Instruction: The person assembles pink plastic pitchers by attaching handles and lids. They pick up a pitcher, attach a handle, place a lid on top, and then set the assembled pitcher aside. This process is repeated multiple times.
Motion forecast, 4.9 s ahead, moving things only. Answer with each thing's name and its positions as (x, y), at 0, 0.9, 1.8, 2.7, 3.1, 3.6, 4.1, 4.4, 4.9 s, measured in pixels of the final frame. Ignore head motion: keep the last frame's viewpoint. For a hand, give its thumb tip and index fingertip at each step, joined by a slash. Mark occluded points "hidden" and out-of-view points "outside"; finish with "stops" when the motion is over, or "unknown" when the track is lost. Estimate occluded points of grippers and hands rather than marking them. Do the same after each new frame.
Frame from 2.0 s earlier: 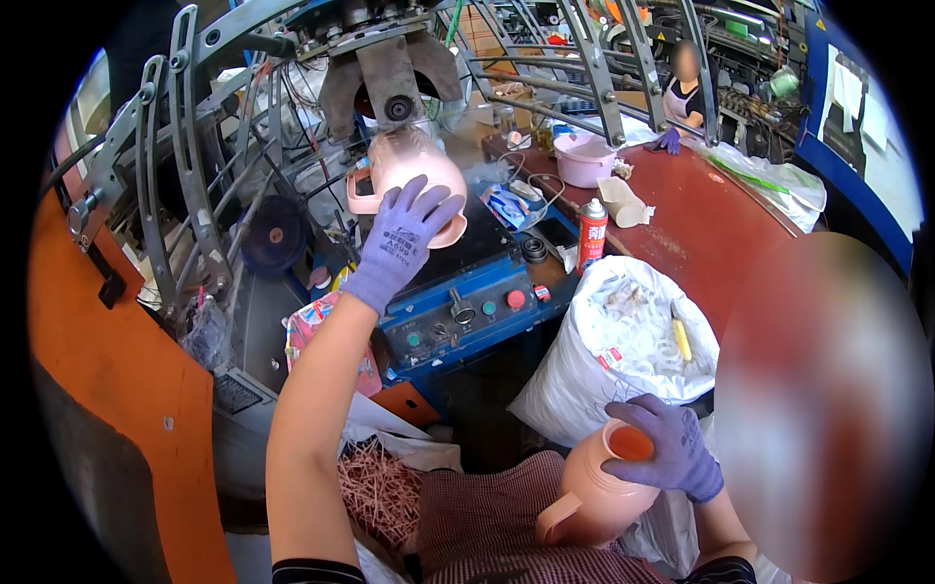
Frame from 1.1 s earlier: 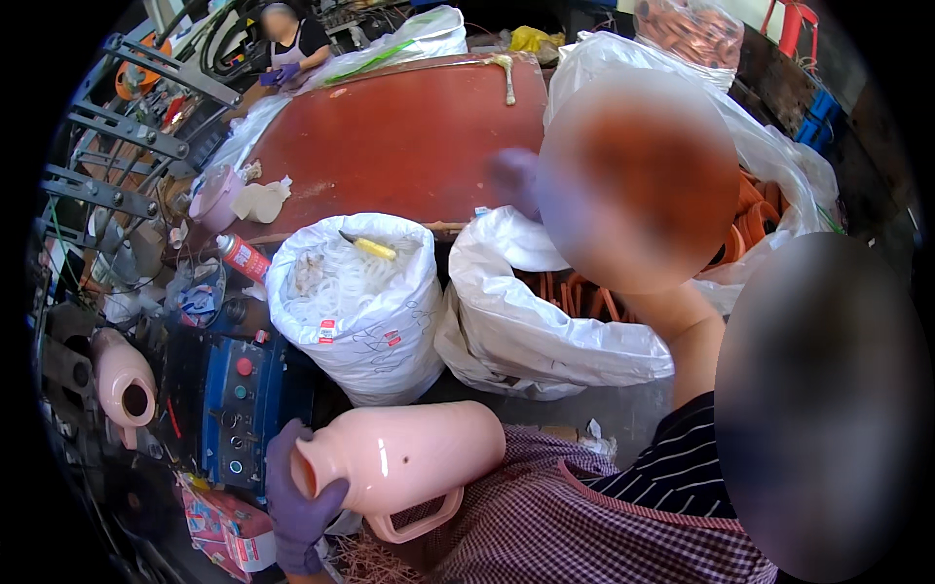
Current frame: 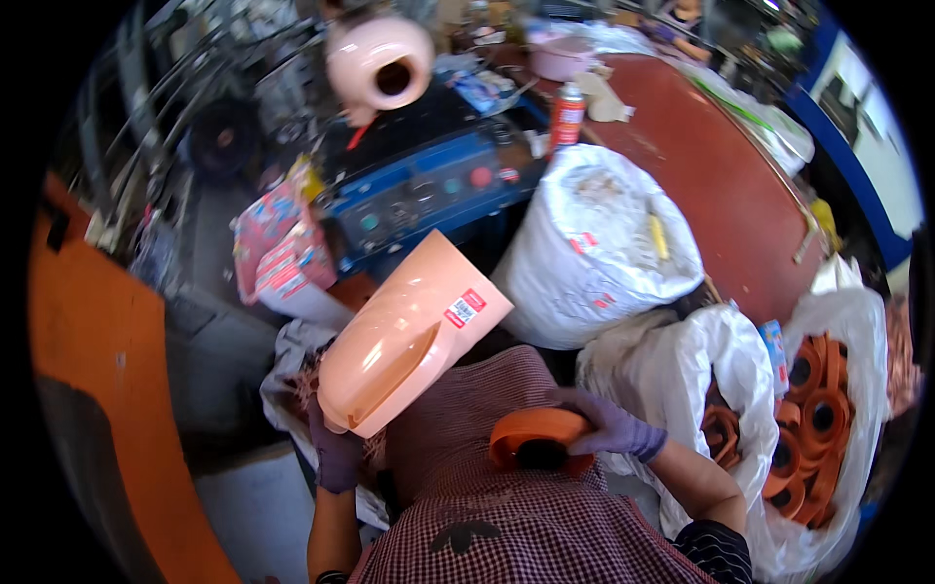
pink plastic pitcher: (409, 333) (429, 378) (427, 429) (472, 405) (478, 355) (495, 368) (518, 352) (488, 386) (428, 423)
round orange screw lid: (538, 442) (504, 292) hidden hidden hidden hidden hidden hidden hidden
orange U-shaped handle: hidden hidden hidden hidden hidden hidden (439, 180) (457, 181) (425, 254)
left hand: (343, 404)/(337, 377) (336, 437)/(337, 422) (329, 447)/(302, 383) (429, 407)/(410, 318) (409, 374)/(343, 302) (469, 401)/(397, 334) (466, 407)/(384, 332) (454, 434)/(390, 357) (431, 462)/(378, 391)
right hand: (567, 453)/(551, 411) (524, 339)/(518, 290) (536, 338)/(524, 340) (672, 327)/(673, 323) (587, 306)/(588, 286) (525, 344)/(515, 295) (541, 272)/(547, 208) (538, 296)/(537, 317) (454, 323)/(434, 328)

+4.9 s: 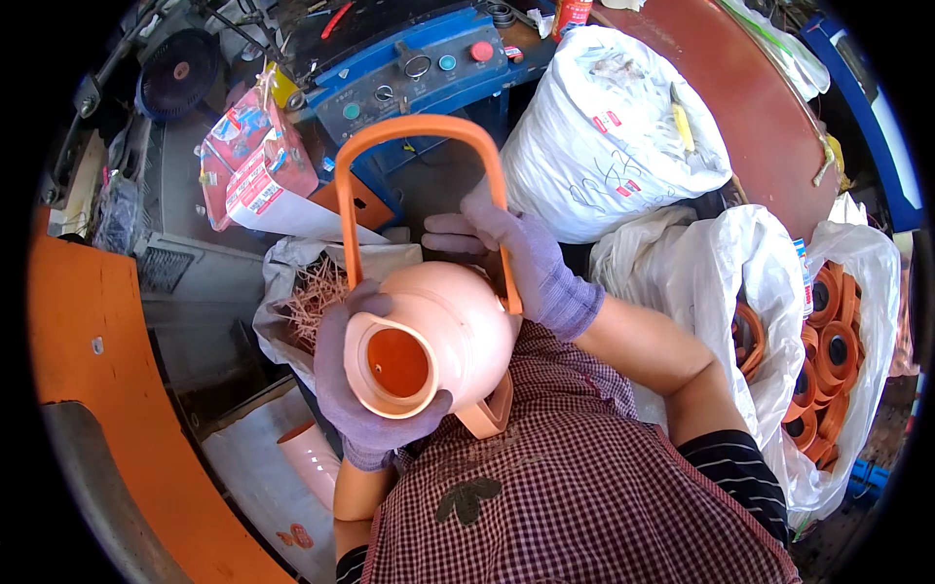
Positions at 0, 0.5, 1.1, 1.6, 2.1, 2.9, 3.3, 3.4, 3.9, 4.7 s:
pink plastic pitcher: (438, 336) (533, 311) (544, 310) (563, 173) (806, 149) outside outside outside hidden hidden
pink plastic pitcher: (311, 460) (311, 460) (311, 460) (311, 460) (311, 460) (311, 460) (311, 460) (315, 483) (306, 480) (363, 315)
orange U-shaped handle: (421, 127) (467, 119) (476, 124) outside (800, 105) hidden hidden hidden hidden hidden
left hand: (450, 388)/(373, 303) (434, 268)/(429, 232) (447, 281)/(453, 249) (386, 90)/(483, 67) (449, 279)/(450, 274) (474, 303)/(454, 271) (325, 414)/(318, 414) (327, 446)/(304, 457) (326, 428)/(320, 432) (337, 354)/(312, 307)
right hand: (464, 207)/(438, 217) (569, 208)/(573, 238) (564, 213)/(568, 235) (652, 282)/(667, 225) (828, 157)/(827, 168) (480, 284)/(455, 280) (519, 268)/(515, 269) (517, 261)/(515, 266) (438, 286)/(442, 287) (439, 216)/(442, 216)

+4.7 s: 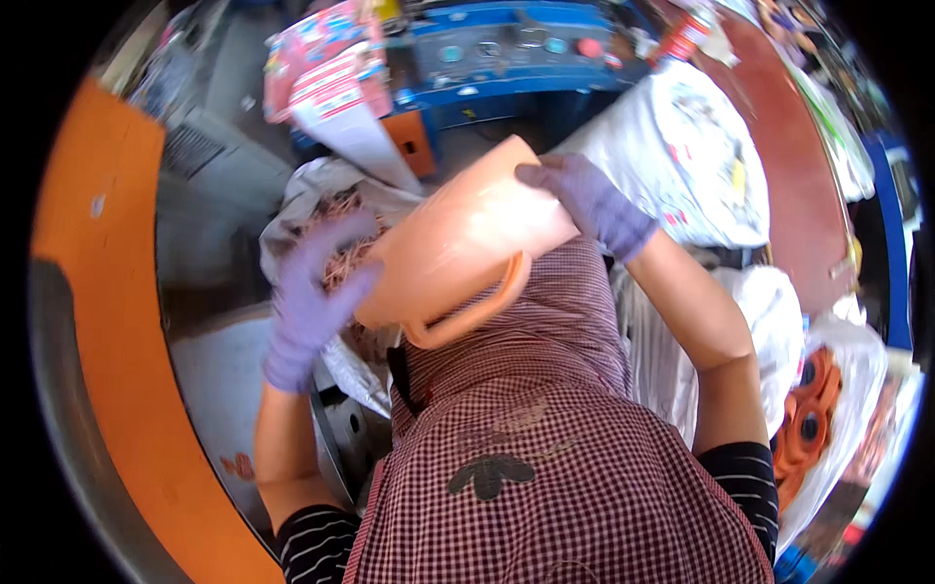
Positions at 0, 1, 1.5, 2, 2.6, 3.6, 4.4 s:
pink plastic pitcher: (460, 241) (394, 249) (370, 250) (427, 251) (430, 255) (426, 244) (415, 257)
red and white sticker: hidden (339, 103) (424, 157) (503, 216) (486, 230) (486, 250) (392, 260)
thin pink plastic sprue: hidden (311, 343) (294, 351) (316, 358) (323, 367) hidden hidden
left hand: (376, 281)/(366, 224) (406, 290)/(391, 267) (383, 307)/(365, 285) (399, 328)/(382, 303) (406, 336)/(391, 311) (337, 334)/(314, 313) (365, 313)/(350, 277)
right hand: (517, 181)/(514, 183) (365, 102)/(358, 87) (337, 119)/(335, 112) (520, 210)/(518, 207) (501, 224)/(501, 221) (494, 239)/(498, 257) (749, 177)/(755, 165)

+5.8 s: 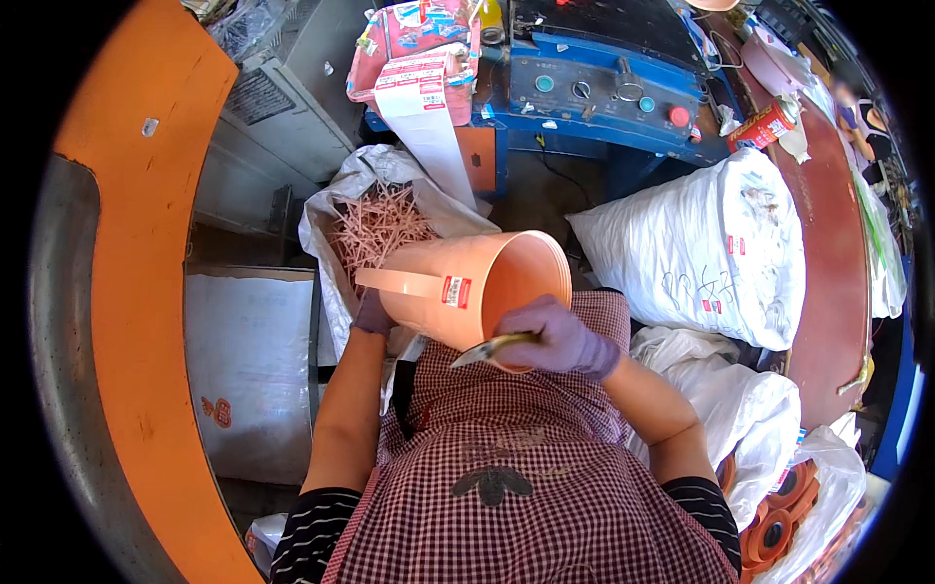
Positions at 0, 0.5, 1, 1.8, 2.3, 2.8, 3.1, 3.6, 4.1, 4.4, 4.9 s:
pink plastic pitcher: (711, 4) (711, 4) (711, 4) (711, 4) hidden hidden hidden hidden outside outside (763, 352)
pink plastic pitcher: (465, 292) (437, 250) (419, 398) (379, 288) (331, 213) (543, 266) (520, 263) (544, 271) (460, 252) (449, 239) hidden
yellow-handled knife: (497, 346) (800, 251) (792, 259) (778, 272) stops
red and white sticker: (456, 291) (518, 302) hidden hidden hidden hidden hidden hidden hidden hidden hidden
white ring gasket: hidden hidden hidden hidden hidden (553, 301) (556, 293) (575, 301) (427, 253) hidden hidden
thin pink plastic sprue: hidden (278, 207) (428, 385) hidden hidden hidden hidden hidden hidden hidden hidden
left hand: (420, 291)/(418, 266) (301, 204)/(323, 185) (439, 439)/(531, 329) (310, 308)/(274, 155) (317, 232)/(197, 132) (564, 328)/(552, 212) (571, 333)/(573, 232) (576, 336)/(587, 224) (479, 286)/(428, 192) (436, 271)/(349, 152) unknown
right hand: (505, 351)/(499, 337) (794, 248)/(800, 247) (494, 461)/(447, 453) (594, 256)/(585, 232) (781, 276)/(786, 277) (577, 340)/(568, 311) (550, 331)/(540, 308) (576, 347)/(558, 294) (663, 47)/outside (682, 11)/outside (747, 396)/(791, 307)

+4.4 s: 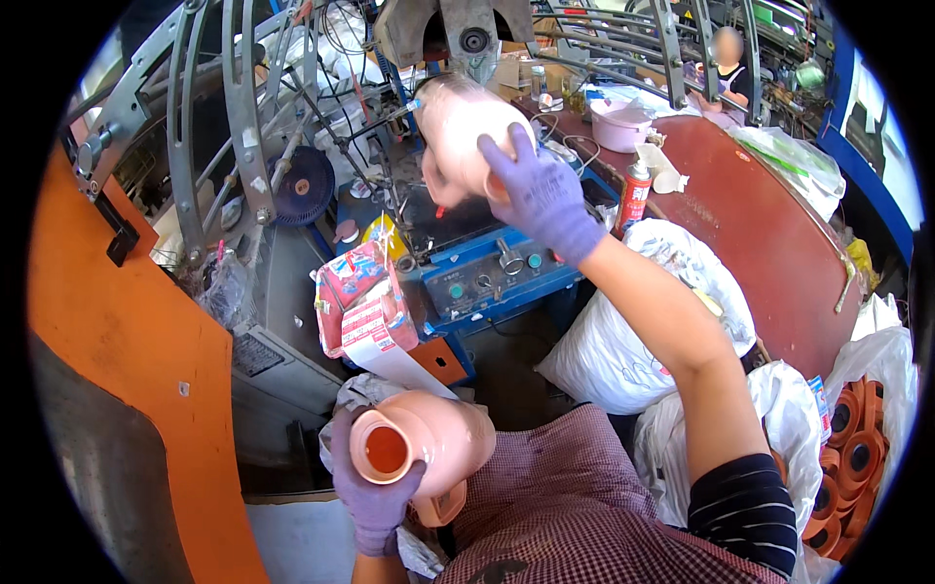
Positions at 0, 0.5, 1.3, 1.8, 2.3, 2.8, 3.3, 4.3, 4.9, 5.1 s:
pink plastic pitcher: (470, 134) (647, 407) (662, 441) (667, 417) (672, 434) (650, 417) (681, 412) (547, 416) (481, 438) (499, 446)
pink plastic pitcher: (424, 442) (400, 228) (469, 118) (474, 115) (472, 116) (473, 126) (474, 135) (484, 150) stops
round orange screw lid: hidden hidden hidden hidden hidden hidden hidden (868, 453) (621, 426) (567, 365)
left hand: (426, 462)/(347, 407) (446, 317)/(277, 241) (496, 179)/(526, 153) (490, 183)/(523, 156) (487, 181)/(521, 152) (496, 154)/(525, 127) (466, 163)/(504, 130) (444, 370)/(450, 334) (432, 502)/(413, 475) (439, 508)/(422, 482)
right hand: (504, 196)/(493, 143) (669, 433)/(670, 354) (660, 440)/(663, 373) (667, 408)/(675, 348) (668, 421)/(688, 357) (696, 406)/(708, 342) (661, 416)/(683, 357) (861, 477)/(859, 477) (627, 422)/(624, 399) (583, 394)/(584, 348)

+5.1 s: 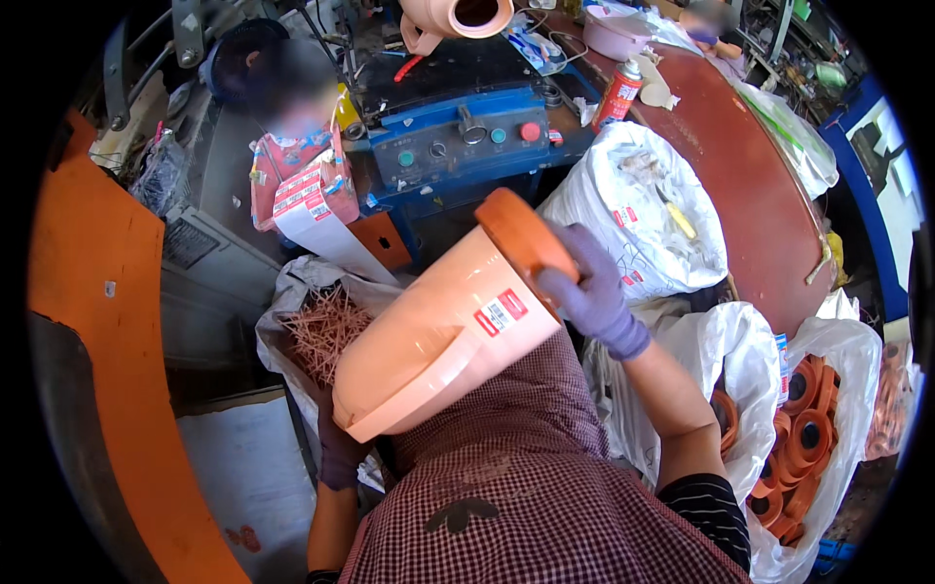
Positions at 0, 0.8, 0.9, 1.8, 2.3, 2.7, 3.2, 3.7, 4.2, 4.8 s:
pink plastic pitcher: (441, 333) (508, 383) (476, 357) (520, 357) (445, 382) (436, 396) (436, 398) (498, 384) (506, 388) (626, 281)
round orange screw lid: (529, 245) (603, 315) (601, 340) hidden hidden hidden hidden hidden hidden hidden
orange U-shaped handle: hidden hidden hidden (777, 257) (477, 255) (443, 175) (412, 200) (465, 215) (459, 219) (711, 103)
left hand: (373, 405)/(357, 373) (422, 441)/(386, 368) (371, 385)/(338, 315) (508, 390)/(467, 270) (426, 418)/(378, 321) (442, 442)/(404, 355) (447, 456)/(410, 368) (434, 341)/(425, 293) (472, 319)/(476, 306) (629, 238)/(623, 233)
right hand: (544, 282)/(550, 230) (589, 272)/(580, 295) (608, 291)/(591, 310) (770, 320)/(791, 292) (528, 285)/(516, 279) (506, 235)/(500, 273) (470, 255)/(452, 275) (554, 273)/(565, 310) (562, 303)/(529, 294) (645, 367)/(656, 335)

